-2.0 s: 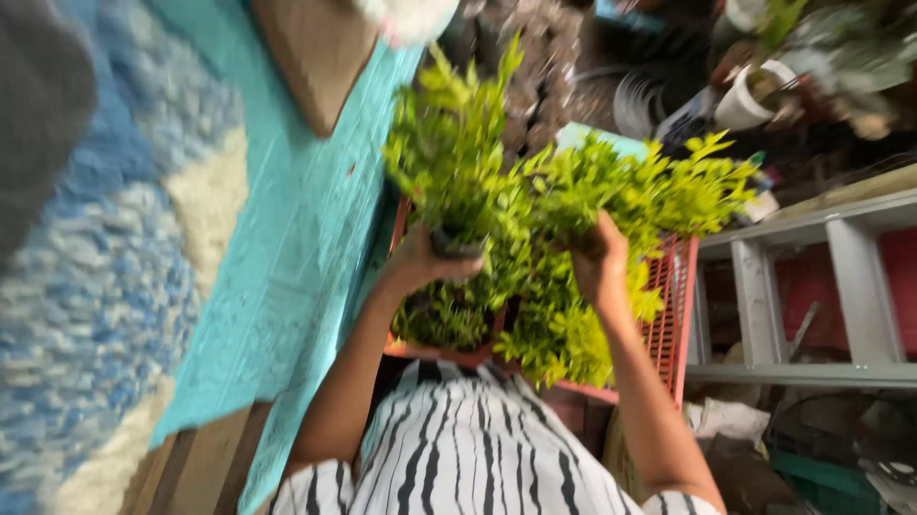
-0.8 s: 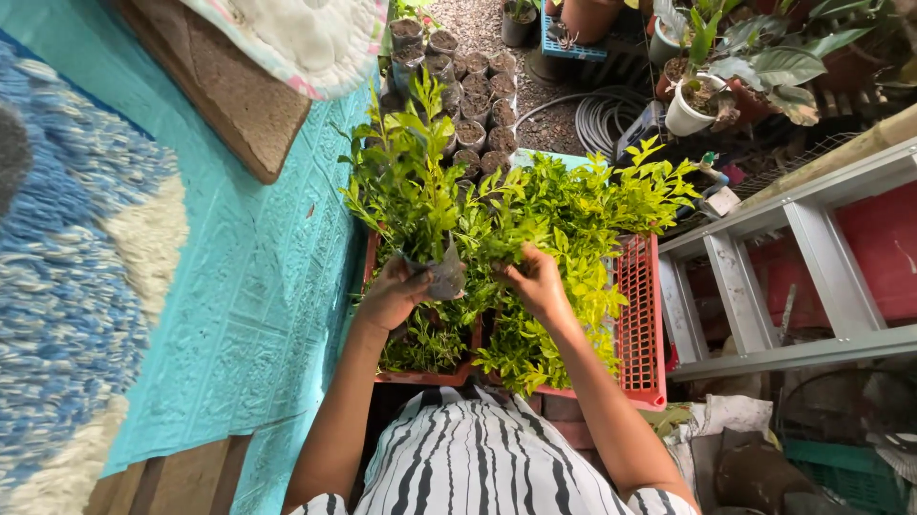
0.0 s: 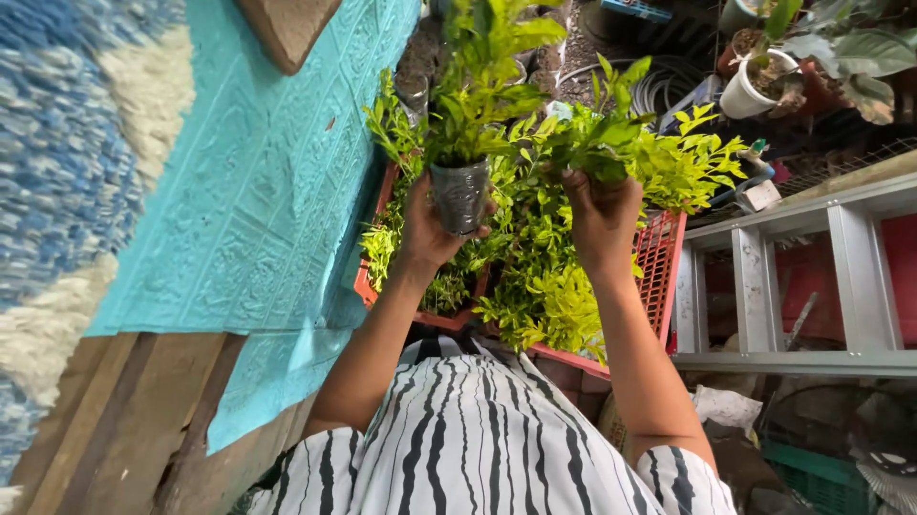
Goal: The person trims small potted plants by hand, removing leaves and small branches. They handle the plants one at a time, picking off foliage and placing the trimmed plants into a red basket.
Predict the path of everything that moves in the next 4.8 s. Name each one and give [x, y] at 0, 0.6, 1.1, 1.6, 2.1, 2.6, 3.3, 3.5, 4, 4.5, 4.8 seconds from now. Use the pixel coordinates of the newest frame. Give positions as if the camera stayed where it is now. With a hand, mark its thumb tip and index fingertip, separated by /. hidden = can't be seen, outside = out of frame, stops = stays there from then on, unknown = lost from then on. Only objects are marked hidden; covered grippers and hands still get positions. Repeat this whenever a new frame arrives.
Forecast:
yellow-green plant in black plastic pot: [470, 129] [490, 154] [503, 147] [498, 151] [501, 150] [501, 151] [503, 147] [501, 148] [496, 150] [497, 153] [490, 144]
left hand: [423, 170]/[478, 168] [430, 194]/[485, 189] [438, 193]/[488, 189] [437, 193]/[489, 188] [440, 191]/[489, 186] [445, 196]/[486, 184] [442, 196]/[482, 182] [442, 198]/[479, 186] [440, 203]/[472, 188] [441, 204]/[466, 189] [445, 203]/[460, 178]
right hand: [568, 167]/[563, 163] [513, 166]/[510, 158] [515, 167]/[520, 156] [507, 175]/[511, 165] [503, 179]/[509, 174] [494, 190]/[493, 164] [493, 189]/[501, 182] [490, 195]/[517, 201] [487, 195]/[492, 185] [486, 207]/[492, 192] [503, 207]/[515, 183]

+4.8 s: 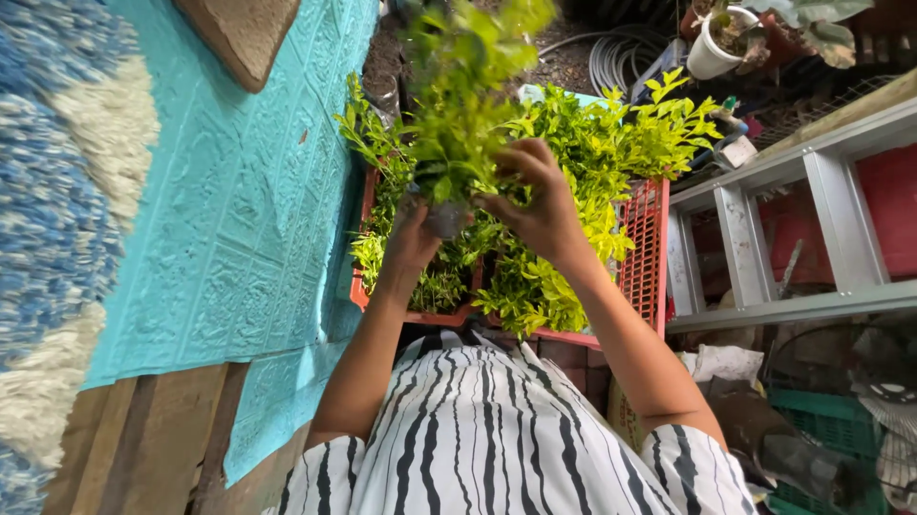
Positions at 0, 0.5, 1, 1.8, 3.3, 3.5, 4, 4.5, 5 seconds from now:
yellow-green plant in black plastic pot: [456, 140] [503, 151] [505, 150] [730, 204] [710, 210] [712, 210] [728, 217] [714, 221] [668, 196]
left hand: [419, 205]/[431, 178] [469, 209]/[481, 181] [469, 204]/[481, 177] [638, 221]/[646, 213] [607, 239]/[604, 220] [605, 238]/[600, 220] [659, 236]/[654, 224] [590, 246]/[590, 210] [596, 236]/[595, 216]
right hand: [474, 203]/[483, 177] [504, 237]/[530, 183] [670, 227]/[672, 215] [635, 256]/[655, 234] [653, 243]/[662, 230] [656, 242]/[665, 227] [674, 252]/[695, 235] [649, 247]/[665, 235] [623, 221]/[638, 215]

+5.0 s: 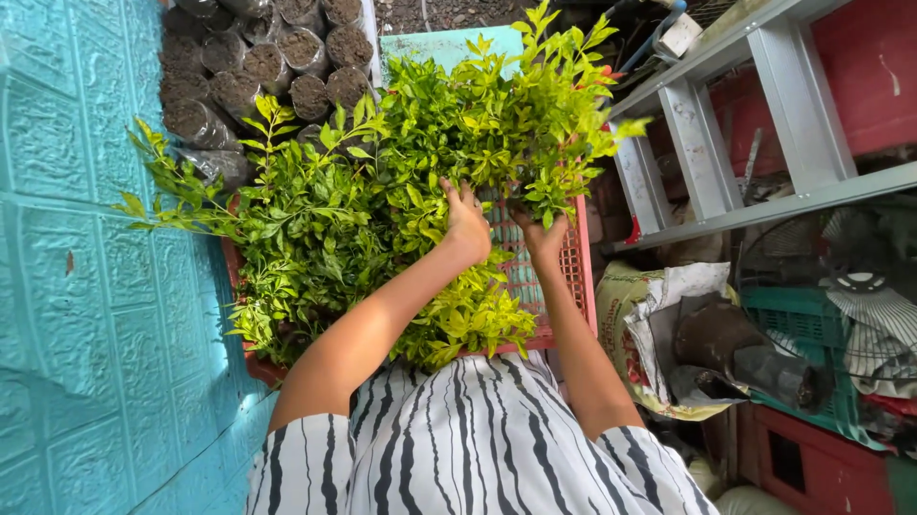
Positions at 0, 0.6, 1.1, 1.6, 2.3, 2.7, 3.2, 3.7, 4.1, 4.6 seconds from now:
yellow-green plant in black plastic pot: [556, 169] [530, 134] [503, 114] hidden hidden hidden hidden hidden hidden hidden
long-branched green seedling: [272, 200] [272, 200] [272, 200] [272, 200] [272, 200] [296, 200] [292, 188] [248, 199] [268, 198] [297, 183]
left hand: [479, 244]/[477, 216] [491, 242]/[485, 220] [386, 230]/[379, 222] [216, 305]/[206, 305] [263, 353]/[226, 302] [230, 314]/[195, 288] [262, 247]/[254, 243] [171, 287]/[150, 284] [209, 297]/[194, 282] [263, 278]/[271, 267]
right hand: [514, 210]/[529, 198] [502, 188]/[524, 161] [491, 179]/[502, 155] [351, 207]/[339, 193] [252, 245]/[214, 200] [326, 260]/[310, 243] [301, 260]/[286, 249] [263, 273]/[252, 266] [258, 281]/[236, 260] [268, 264]/[279, 263]

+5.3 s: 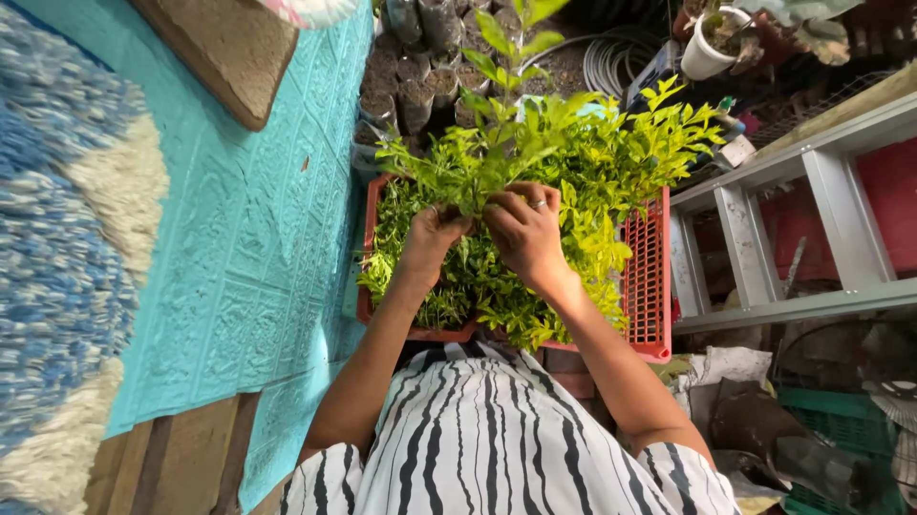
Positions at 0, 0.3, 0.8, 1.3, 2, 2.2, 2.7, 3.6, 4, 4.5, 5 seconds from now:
long-branched green seedling: [480, 164] [483, 163] [473, 167] [476, 169] [474, 177] [477, 170] [431, 148] [461, 172] [471, 178] [455, 182] [469, 172]
left hand: [468, 219]/[472, 207] [466, 219]/[468, 209] [464, 222]/[460, 215] [466, 227]/[460, 211] [479, 220]/[473, 206] [477, 215]/[474, 202] [458, 192]/[455, 179] [478, 210]/[470, 203] [481, 230]/[472, 210] [462, 226]/[464, 200] [478, 208]/[476, 197]
right hand: [487, 220]/[486, 207] [486, 219]/[486, 209] [480, 218]/[479, 211] [479, 220]/[482, 213] [495, 223]/[493, 210] [491, 227]/[485, 210] [488, 244]/[479, 226] [496, 225]/[495, 205] [506, 223]/[500, 213] [506, 200]/[505, 210] [502, 208]/[498, 212]

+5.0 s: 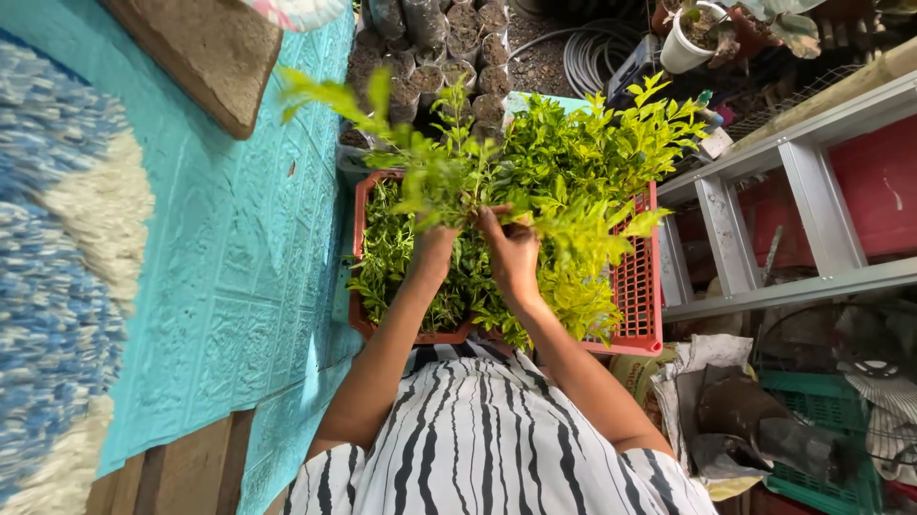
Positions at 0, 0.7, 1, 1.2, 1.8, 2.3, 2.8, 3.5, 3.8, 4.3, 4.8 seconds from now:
long-branched green seedling: [451, 175] [440, 171] [448, 181] [461, 185] [439, 180] [425, 169] [409, 164] [403, 200] [409, 190] stops
left hand: [462, 211]/[459, 199] [436, 204]/[442, 204] [461, 228]/[456, 210] [459, 227]/[463, 217] [439, 220]/[443, 207] [418, 212]/[416, 198] [396, 178]/[385, 153] [380, 235]/[368, 218] [381, 241]/[360, 222] [430, 279]/[399, 215] [431, 274]/[404, 224]
right hand: [486, 211]/[482, 216] [486, 217]/[475, 205] [491, 187]/[492, 191] [487, 203]/[475, 206] [466, 223]/[460, 210] [444, 211]/[448, 191] [475, 177]/[461, 182] [439, 254]/[422, 221] [475, 242]/[473, 223] [413, 255]/[410, 243] [493, 193]/[503, 181]

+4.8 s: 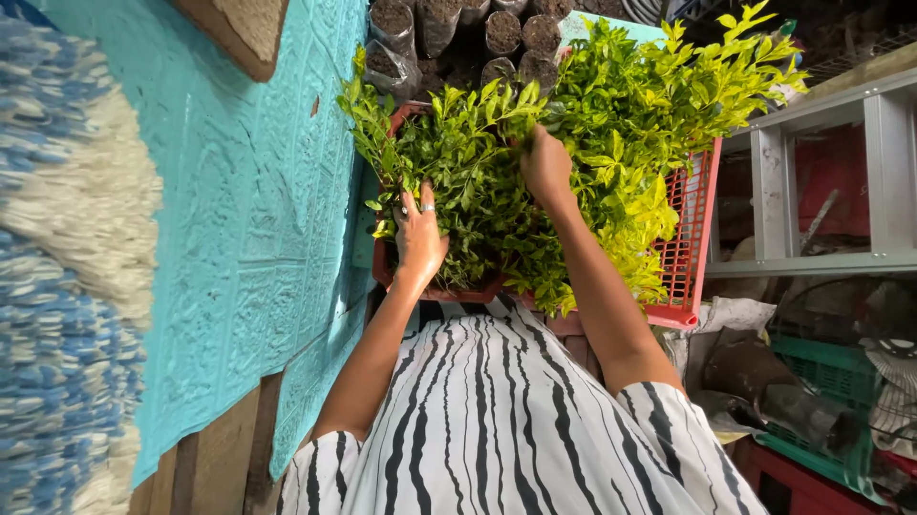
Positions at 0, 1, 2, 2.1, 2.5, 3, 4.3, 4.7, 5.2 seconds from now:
bunch of dark green seedlings: [466, 189] [455, 181] [444, 167] [445, 167] [442, 162] [425, 161] [440, 177] stops
left hand: [447, 238]/[422, 181] [436, 235]/[425, 184] [454, 245]/[416, 190] [450, 243]/[416, 191] [434, 235]/[422, 195] [429, 228]/[427, 195] [470, 186]/[457, 154] [426, 204]/[433, 164] [437, 217]/[435, 173]
right hand: [523, 152]/[535, 140] [473, 202]/[494, 170] [451, 208]/[482, 172] [453, 214]/[487, 181] [459, 215]/[470, 177] [462, 195]/[462, 189] [492, 241]/[467, 201] [537, 161]/[529, 144] [514, 167]/[510, 145]

